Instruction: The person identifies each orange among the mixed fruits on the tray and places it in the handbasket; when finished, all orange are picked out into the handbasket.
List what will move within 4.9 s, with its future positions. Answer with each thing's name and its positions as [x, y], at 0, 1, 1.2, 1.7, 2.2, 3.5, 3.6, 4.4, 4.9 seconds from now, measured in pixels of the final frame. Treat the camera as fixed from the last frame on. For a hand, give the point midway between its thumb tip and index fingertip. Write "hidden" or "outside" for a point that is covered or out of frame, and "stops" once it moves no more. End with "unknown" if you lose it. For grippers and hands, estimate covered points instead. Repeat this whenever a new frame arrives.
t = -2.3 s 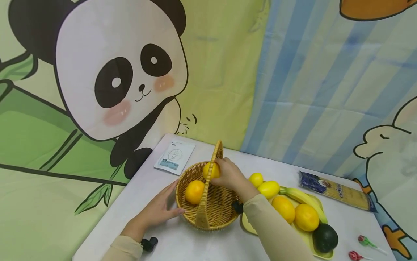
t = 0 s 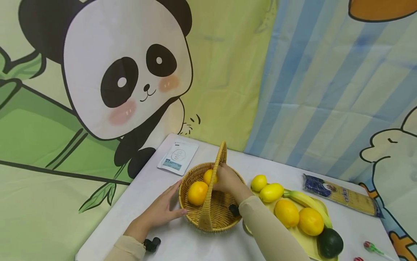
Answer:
right hand: [209, 177] [217, 165] [222, 162] [242, 157] [266, 158] [291, 186] [291, 189] [287, 202] [283, 206]

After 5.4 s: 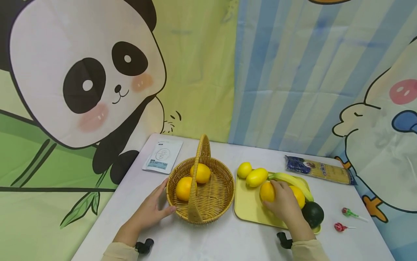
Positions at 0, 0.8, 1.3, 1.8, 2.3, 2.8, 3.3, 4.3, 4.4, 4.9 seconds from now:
orange: [270, 194] [268, 194] [269, 193] [270, 193] [270, 190] [267, 183] [262, 175] [249, 162] [247, 162] [236, 158]
right hand: [266, 192] [265, 194] [266, 193] [267, 192] [267, 189] [264, 182] [260, 173] [247, 162] [245, 161] [233, 158]

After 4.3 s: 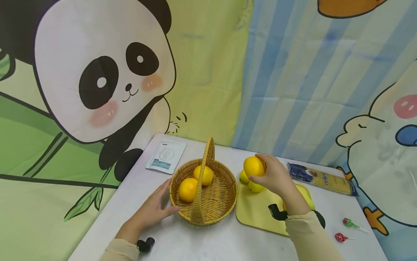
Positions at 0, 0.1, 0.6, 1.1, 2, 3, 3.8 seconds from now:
orange: [254, 167] [252, 166] [241, 162] [228, 165] [210, 177] [206, 190] [205, 194]
right hand: [252, 166] [250, 165] [237, 162] [224, 165] [208, 178] [204, 192] [204, 199]

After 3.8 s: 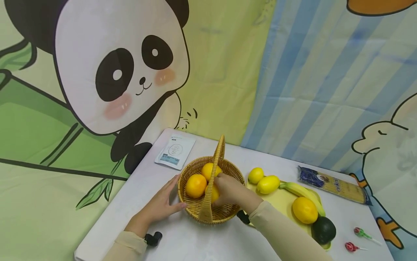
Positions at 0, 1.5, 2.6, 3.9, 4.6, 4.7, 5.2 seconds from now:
right hand: [212, 198] [214, 180] [249, 157] [293, 166] [299, 180] [299, 181] [299, 190]

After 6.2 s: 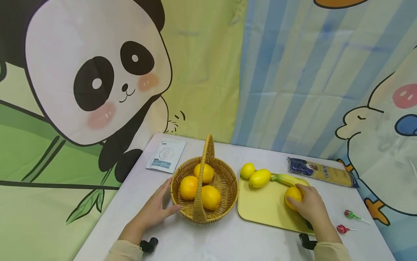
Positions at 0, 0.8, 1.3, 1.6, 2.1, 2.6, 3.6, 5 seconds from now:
orange: [295, 198] [294, 198] [293, 196] [293, 192] [293, 188] [292, 184] [285, 173] [270, 162]
right hand: [292, 193] [291, 195] [291, 192] [290, 189] [289, 185] [288, 181] [280, 169] [265, 159]

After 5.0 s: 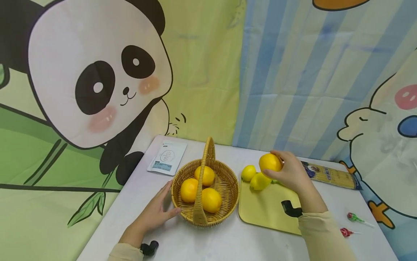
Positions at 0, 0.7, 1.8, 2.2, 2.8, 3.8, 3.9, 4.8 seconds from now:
orange: [270, 165] [256, 161] [232, 162] [220, 166] [209, 171] [204, 177] stops
right hand: [266, 162] [251, 158] [227, 160] [215, 165] [205, 170] [201, 178] [201, 178] [197, 179]

